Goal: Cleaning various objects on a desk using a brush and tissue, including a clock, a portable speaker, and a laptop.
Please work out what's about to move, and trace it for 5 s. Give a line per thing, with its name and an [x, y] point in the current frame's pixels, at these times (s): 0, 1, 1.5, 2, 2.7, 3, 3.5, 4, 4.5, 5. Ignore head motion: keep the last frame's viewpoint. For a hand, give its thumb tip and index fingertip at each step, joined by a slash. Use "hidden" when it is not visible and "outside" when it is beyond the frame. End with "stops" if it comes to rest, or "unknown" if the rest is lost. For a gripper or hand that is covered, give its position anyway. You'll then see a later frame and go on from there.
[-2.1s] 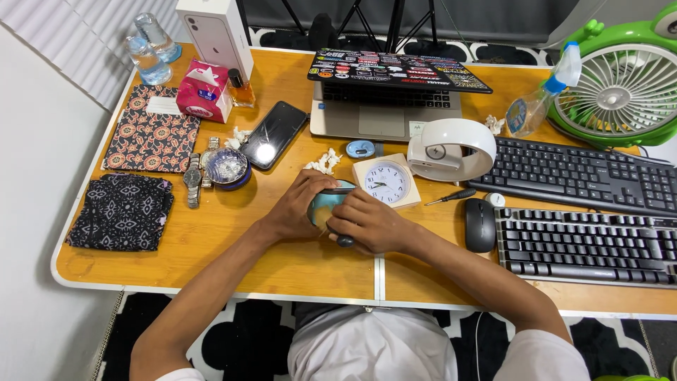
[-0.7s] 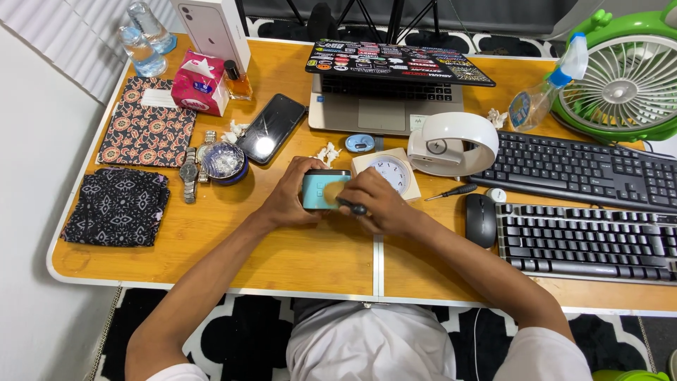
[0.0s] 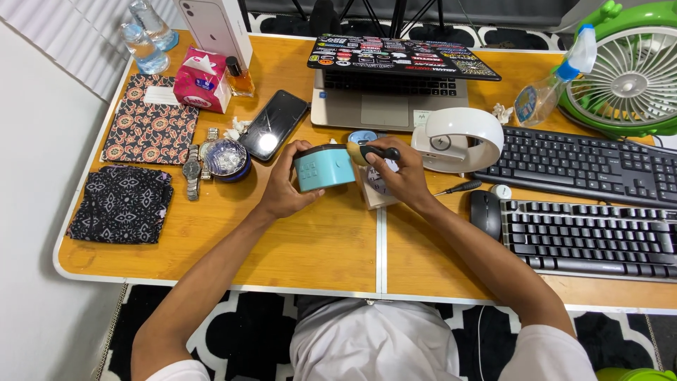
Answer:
turquoise portable speaker: [324, 168] [321, 185] [321, 184] [323, 183] [320, 187] [320, 190] [323, 194] stops
black-handled brush: [372, 152] [348, 176] [350, 177] [351, 175] [336, 205] [340, 199] [338, 198] [343, 200] [348, 192] [348, 185]
left hand: [324, 193]/[311, 147] [319, 204]/[317, 156] [317, 203]/[316, 157] [322, 207]/[317, 158] [331, 213]/[320, 158] [332, 214]/[323, 161] [335, 217]/[327, 169] [335, 221]/[327, 167] [334, 222]/[326, 167] [333, 222]/[324, 162]
right hand: [368, 159]/[367, 148] [344, 190]/[343, 174] [345, 191]/[344, 176] [346, 190]/[344, 175] [338, 211]/[336, 196] [335, 209]/[334, 194] [334, 210]/[334, 194] [337, 209]/[338, 194] [341, 203]/[343, 187] [342, 200]/[344, 184]

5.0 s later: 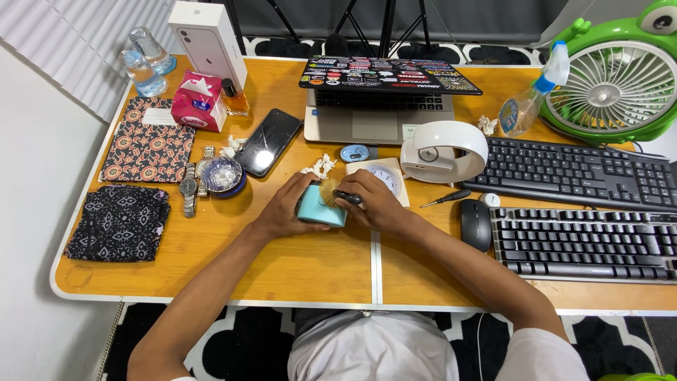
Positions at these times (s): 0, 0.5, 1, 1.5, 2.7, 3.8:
turquoise portable speaker: [319, 206] [322, 203] [334, 131] [359, 142] [349, 156] [343, 148]
black-handled brush: [341, 195] [351, 171] [379, 138] [390, 154] [411, 166] [384, 256]
left hand: [328, 232]/[318, 173] [325, 228]/[315, 171] [314, 121]/[311, 81] [358, 129]/[350, 89] [313, 106]/[360, 115] [302, 98]/[348, 106]
right hand: [336, 209]/[337, 193] [348, 182]/[347, 169] [367, 146]/[373, 124] [368, 167]/[375, 145] [388, 184]/[403, 164] [366, 249]/[367, 232]

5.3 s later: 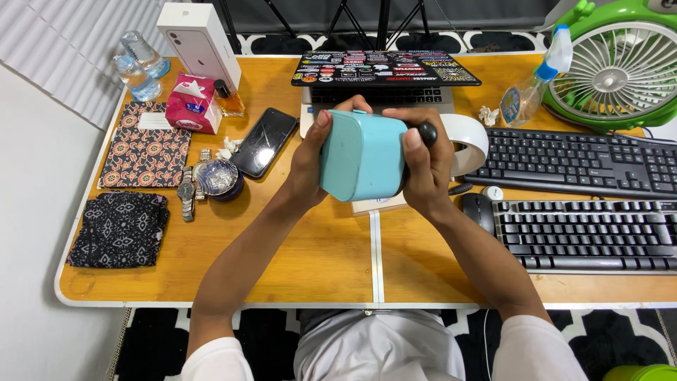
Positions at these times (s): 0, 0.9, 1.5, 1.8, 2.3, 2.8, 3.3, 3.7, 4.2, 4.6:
turquoise portable speaker: [363, 155] [360, 155] [304, 166] [295, 181] [298, 192] [291, 191] stops
black-handled brush: [425, 133] [422, 145] [336, 157] [326, 149] [313, 160] stops
small crumpled white tissue: hidden hidden hidden hidden hidden [182, 88] [180, 46] [179, 61] [213, 64] [220, 70]
left hand: [321, 111]/[366, 116] [318, 107]/[363, 115] [271, 138]/[297, 137] [292, 159]/[296, 148] [298, 168]/[300, 163] [208, 122]/[203, 126] [177, 75]/[178, 75] [163, 54]/[170, 54] [192, 91]/[192, 81] [186, 85]/[181, 70]
right hand: [410, 138]/[392, 121] [410, 152]/[392, 122] [323, 160]/[313, 133] [314, 153]/[315, 142] [268, 127]/[272, 119] [189, 89]/[182, 80] [176, 9]/[177, 18] [176, 68]/[164, 50] [206, 64]/[204, 63] [210, 71]/[210, 70]

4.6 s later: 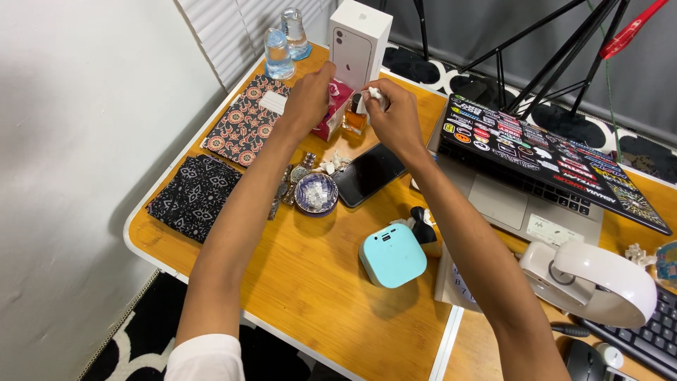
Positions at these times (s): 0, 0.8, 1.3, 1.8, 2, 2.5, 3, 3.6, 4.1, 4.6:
turquoise portable speaker: [392, 255] [392, 255] [392, 255] [401, 262] [401, 259] [411, 256] [407, 255] stops
pink tissue pack: [333, 108] [315, 91] [315, 100] stops
white tissue sheet: hidden [312, 54] [420, 102] [444, 253] [420, 261] [396, 276] [395, 301] [432, 251] [359, 159] [357, 168]
left hand: [325, 89]/[328, 74] [298, 27]/[294, 25] [395, 99]/[390, 89] [406, 283]/[412, 224] [403, 298]/[413, 229] [408, 308]/[403, 226] [409, 293]/[409, 228] [406, 301]/[407, 230] [377, 237]/[374, 229] [383, 236]/[379, 231]
right hand: [365, 93]/[364, 91] [369, 101]/[370, 97] [394, 129]/[398, 109] [471, 263]/[476, 244] [430, 298]/[429, 274] [409, 312]/[394, 284] [426, 315]/[407, 291] [457, 272]/[444, 255] [381, 181]/[370, 172] [383, 186]/[367, 175]

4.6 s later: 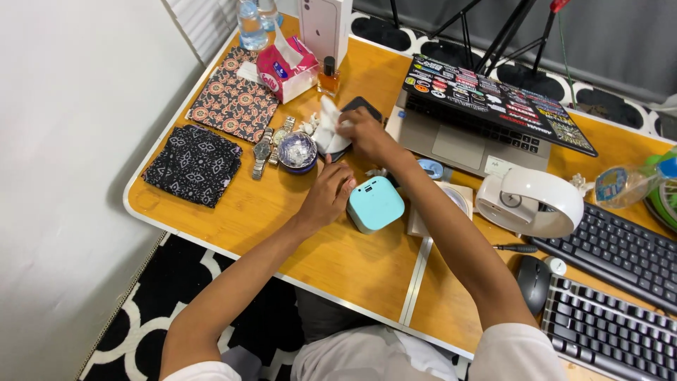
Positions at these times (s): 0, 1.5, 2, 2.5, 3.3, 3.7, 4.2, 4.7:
white tissue sheet: [329, 128] [511, 132] [481, 96] [439, 91] [412, 88] [417, 111] [478, 124] [494, 123]
sticker-covered laptop: [484, 120] [486, 104] [480, 99] [479, 100] stops
left hand: [353, 180]/[351, 179] [416, 110]/[416, 79] [410, 113]/[410, 69] [411, 111]/[409, 67] [399, 129]/[406, 69] [396, 129]/[409, 71] [395, 129]/[413, 87] [394, 129]/[411, 90]
right hand: [354, 142]/[338, 134] [521, 134]/[520, 124] [494, 103]/[489, 100] [454, 102]/[447, 93] [425, 89]/[416, 83] [439, 118]/[422, 113] [496, 132]/[488, 127] [508, 138]/[498, 128]

